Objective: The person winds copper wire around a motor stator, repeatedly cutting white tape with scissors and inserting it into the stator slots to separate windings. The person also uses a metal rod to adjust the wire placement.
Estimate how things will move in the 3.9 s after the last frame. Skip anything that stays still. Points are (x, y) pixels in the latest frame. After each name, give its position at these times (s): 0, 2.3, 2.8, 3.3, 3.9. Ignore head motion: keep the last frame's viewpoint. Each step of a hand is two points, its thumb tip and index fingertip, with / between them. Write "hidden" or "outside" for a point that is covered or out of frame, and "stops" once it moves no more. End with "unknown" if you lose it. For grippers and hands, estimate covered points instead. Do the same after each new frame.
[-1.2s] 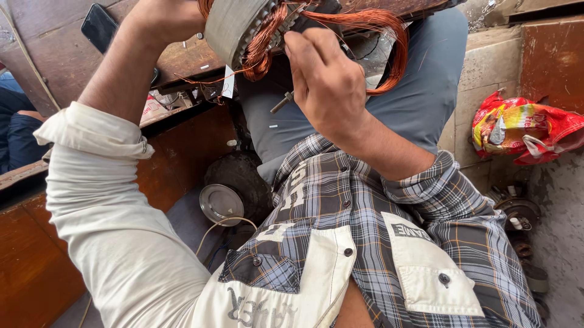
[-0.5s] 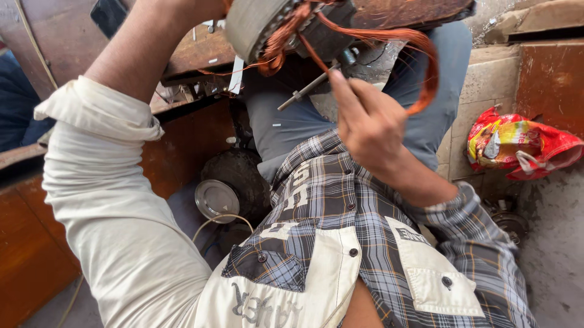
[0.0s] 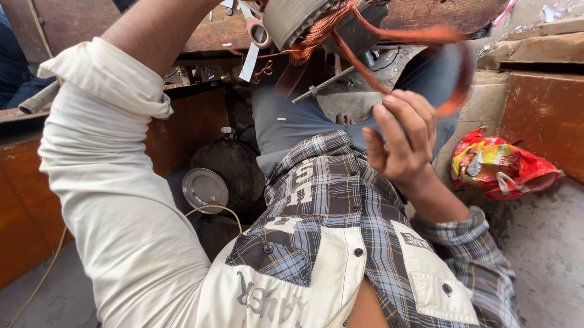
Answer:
copper wire coil: (452, 59) (427, 55) (423, 54) (412, 72) (423, 90)
right hand: (368, 129)/(380, 108) (572, 128)/(556, 117) (376, 148)/(404, 129) (356, 116)/(360, 93) (340, 181)/(358, 154)

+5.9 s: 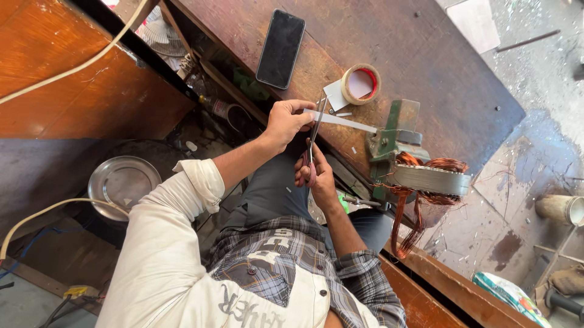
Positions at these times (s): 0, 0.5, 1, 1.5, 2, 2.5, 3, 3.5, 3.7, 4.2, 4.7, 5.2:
pink-handled scissors: (312, 144) (314, 147) (301, 144) (315, 108) (336, 113) stops
long white tape strip: (341, 121) (328, 135) (328, 135) (328, 135) (328, 135) (328, 135) (328, 135) (328, 135) (328, 135) (328, 135) (328, 135) (328, 126)
small white tape piece: hidden (307, 112) (303, 125) (278, 127) (296, 177) (335, 224) (414, 203) (414, 189) (412, 192) hidden hidden hidden
left hand: (312, 115)/(315, 108) (307, 113)/(311, 97) (301, 126)/(304, 112) (280, 127)/(285, 115) (286, 171)/(287, 163) (328, 230)/(339, 215) (330, 148)/(333, 146) (305, 142)/(306, 141) (303, 142)/(305, 140) (302, 144)/(304, 142) (298, 139)/(299, 138) (324, 115)/(318, 101)
right hand: (301, 169)/(309, 140) (299, 171)/(310, 144) (279, 180)/(303, 140) (306, 144)/(332, 117) (291, 189)/(303, 177) (334, 228)/(347, 221) (412, 211)/(418, 213) (407, 187)/(412, 190) (409, 191)/(414, 194) (406, 188)/(408, 194) (416, 190)/(418, 190) (331, 155)/(339, 145)

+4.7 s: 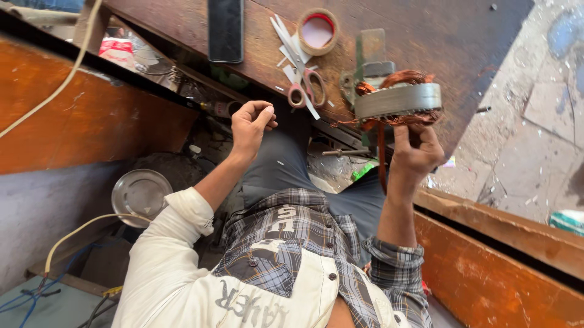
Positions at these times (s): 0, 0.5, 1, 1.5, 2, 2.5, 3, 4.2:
pink-handled scissors: (299, 69) (299, 69) (295, 65) (285, 121) (287, 104) (290, 103) (283, 118) (279, 146)
long white tape strip: (304, 97) (297, 85) (288, 78) (295, 70) (298, 75) (304, 76) (291, 72) (262, 31)
left hand: (269, 107)/(271, 105) (290, 74)/(279, 62) (281, 70)/(277, 60) (271, 64)/(272, 55) (283, 69)/(283, 60) (282, 71)/(281, 59) (274, 73)/(269, 74) (267, 27)/(262, 26)
right hand: (402, 123)/(404, 122) (303, 112)/(307, 99) (297, 86)/(320, 51) (272, 145)/(274, 124) (277, 124)/(277, 103) (281, 126)/(275, 106) (281, 144)/(270, 125) (271, 175)/(270, 149)

